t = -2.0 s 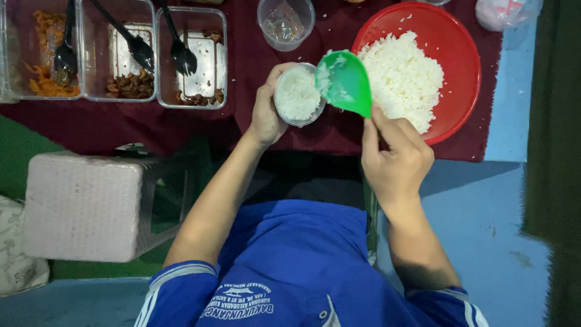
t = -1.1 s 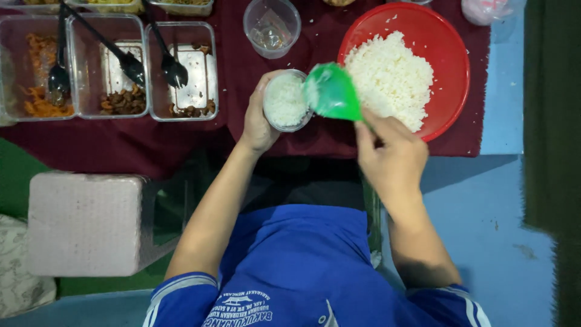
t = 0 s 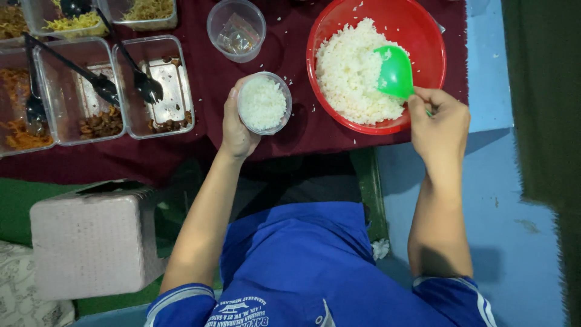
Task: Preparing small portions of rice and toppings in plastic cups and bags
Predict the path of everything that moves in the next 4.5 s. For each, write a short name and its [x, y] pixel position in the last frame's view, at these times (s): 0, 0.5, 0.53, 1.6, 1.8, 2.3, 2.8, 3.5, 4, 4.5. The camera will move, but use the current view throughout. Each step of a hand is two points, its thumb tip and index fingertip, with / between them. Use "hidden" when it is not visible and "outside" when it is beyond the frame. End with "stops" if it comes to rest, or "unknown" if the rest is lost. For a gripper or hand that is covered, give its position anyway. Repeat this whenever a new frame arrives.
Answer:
clear plastic cup of rice: [263, 104] [259, 102] [258, 102] [257, 104] [261, 103] [259, 104] [256, 105] [252, 94] [255, 101] [254, 101]
green plastic rice scoop: [396, 74] [291, 87] [283, 93] [279, 90] [288, 75] [279, 85] [281, 94] [291, 83] [277, 98] [271, 110]
left hand: [231, 88]/[259, 78] [226, 86]/[269, 84] [225, 86]/[268, 83] [226, 89]/[259, 71] [227, 90]/[261, 77] [228, 90]/[260, 75] [226, 89]/[261, 75] [225, 97]/[247, 69] [221, 86]/[248, 68] [220, 87]/[244, 71]
right hand: [413, 99]/[412, 89] [322, 112]/[319, 109] [317, 114]/[313, 110] [310, 113]/[306, 111] [319, 104]/[319, 106] [314, 111]/[311, 110] [315, 117]/[313, 110] [330, 111]/[325, 96] [313, 118]/[304, 111] [304, 122]/[295, 119]

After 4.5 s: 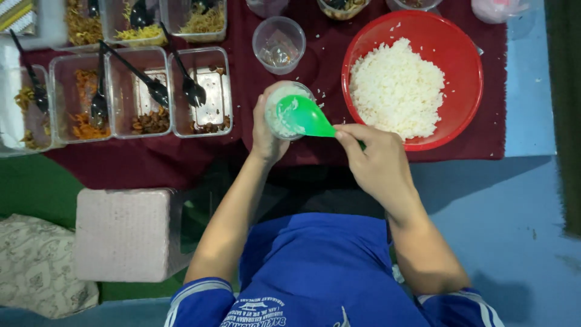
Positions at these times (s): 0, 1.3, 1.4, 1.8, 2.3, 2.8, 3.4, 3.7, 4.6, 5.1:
left hand: [260, 95]/[283, 81] [255, 91]/[302, 95] [254, 83]/[296, 102] [254, 83]/[291, 104] [266, 91]/[296, 85] [266, 93]/[296, 86] [265, 94]/[291, 86] [264, 95]/[291, 87] [261, 96]/[289, 86] [258, 92]/[295, 91]
right hand: [338, 131]/[329, 128] [335, 136]/[330, 128] [336, 138]/[329, 131] [339, 134]/[335, 126] [340, 136]/[334, 127] [340, 136]/[334, 129] [338, 134]/[330, 127] [340, 136]/[333, 129] [342, 140]/[337, 136] [340, 130]/[333, 125]

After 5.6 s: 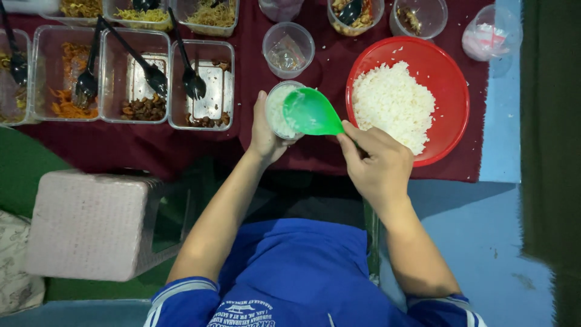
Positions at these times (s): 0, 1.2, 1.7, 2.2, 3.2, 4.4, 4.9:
green plastic rice scoop: [314, 114] [309, 118] [307, 123] [311, 122] [309, 126] [299, 120] [301, 118]
left hand: [259, 86]/[300, 102] [259, 85]/[295, 101] [266, 95]/[293, 92] [269, 98]/[293, 98] [263, 93]/[295, 96] stops
right hand: [342, 135]/[342, 125] [339, 139]/[333, 126] [336, 143]/[332, 130] [341, 144]/[338, 130] [337, 145]/[337, 131] [331, 139]/[332, 128] [331, 137]/[331, 127]

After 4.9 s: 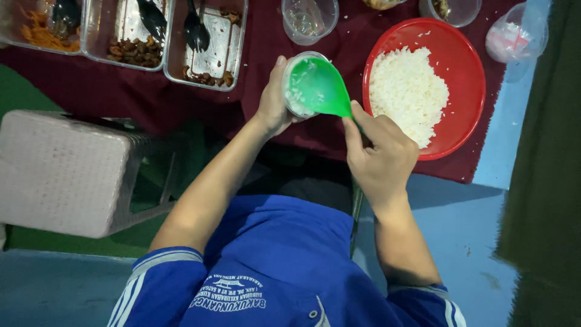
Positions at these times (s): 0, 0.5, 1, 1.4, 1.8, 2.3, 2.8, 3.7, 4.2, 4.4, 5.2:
clear plastic cup of rice: [308, 84] [308, 86] [309, 82] [305, 85] [306, 88] [305, 94] [306, 82] [300, 61] [301, 63] stops
green plastic rice scoop: [321, 89] [326, 91] [320, 97] [327, 94] [330, 96] [332, 96] [324, 92] [325, 59] [322, 63] [320, 69] [312, 74]
left hand: [281, 57]/[314, 68] [281, 60]/[316, 62] [283, 55]/[313, 68] [283, 66]/[317, 62] [285, 62]/[318, 62] [281, 64]/[309, 62] [279, 55]/[315, 81] [271, 33]/[324, 44] [272, 37]/[319, 53] [278, 39]/[322, 54] [277, 41]/[313, 53]
right hand: [350, 116]/[353, 104] [352, 119]/[357, 107] [350, 121]/[351, 111] [354, 125]/[351, 112] [354, 120]/[351, 115] [353, 121]/[351, 116] [347, 118]/[348, 111] [357, 88]/[360, 77] [350, 89]/[354, 77] [350, 93]/[353, 80] [345, 97]/[345, 84]

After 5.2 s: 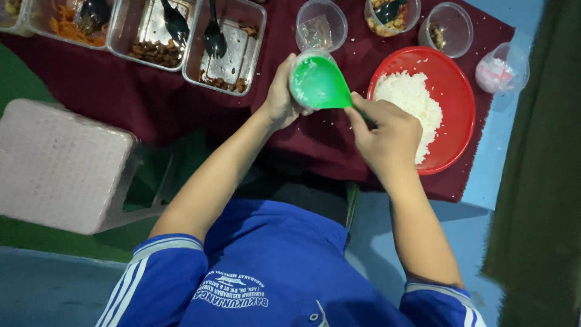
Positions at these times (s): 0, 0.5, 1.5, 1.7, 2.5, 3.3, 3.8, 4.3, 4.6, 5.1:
clear plastic cup of rice: [313, 79] [312, 78] [313, 83] [312, 81] [311, 83] [316, 87] [318, 88] [312, 91] [314, 88] [314, 82]
green plastic rice scoop: [322, 85] [322, 86] [335, 69] [333, 71] [345, 73] [336, 92] [340, 93] [332, 84] [330, 87] [338, 89]
left hand: [292, 54]/[323, 68] [289, 53]/[326, 72] [292, 54]/[328, 70] [290, 54]/[326, 74] [290, 55]/[327, 65] [298, 57]/[330, 68] [303, 60]/[333, 69] [291, 63]/[317, 66] [299, 60]/[320, 64] [291, 54]/[319, 73]
right hand: [352, 109]/[353, 97] [351, 110]/[352, 99] [361, 96]/[364, 83] [356, 97]/[359, 84] [368, 96]/[371, 85] [362, 111]/[356, 106] [368, 110]/[365, 105] [359, 107]/[359, 98] [359, 108]/[354, 103] [362, 117]/[354, 112]

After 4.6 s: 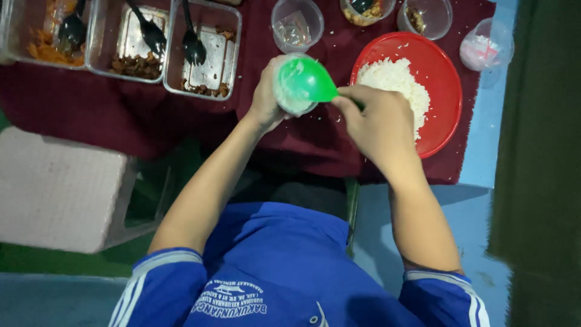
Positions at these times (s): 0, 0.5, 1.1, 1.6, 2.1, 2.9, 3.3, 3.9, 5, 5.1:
clear plastic cup of rice: [296, 84] [294, 79] [297, 81] [296, 80] [295, 83] [295, 83] [295, 81] [296, 79] [315, 81] [317, 82]
green plastic rice scoop: [309, 82] [317, 82] [321, 88] [316, 93] [311, 95] [313, 93] [310, 96] [354, 88] [408, 117] [408, 117]
left hand: [277, 58]/[299, 60] [268, 53]/[299, 69] [274, 54]/[302, 61] [274, 57]/[301, 69] [272, 57]/[299, 60] [270, 56]/[302, 70] [265, 57]/[309, 67] [272, 55]/[302, 55] [295, 48]/[325, 78] [297, 50]/[325, 81]
right hand: [340, 99]/[335, 95] [344, 108]/[336, 104] [346, 115]/[337, 109] [341, 116]/[331, 112] [336, 119]/[326, 115] [338, 118]/[330, 112] [335, 119]/[327, 113] [378, 118]/[372, 111] [432, 128]/[427, 134] [431, 135]/[425, 137]

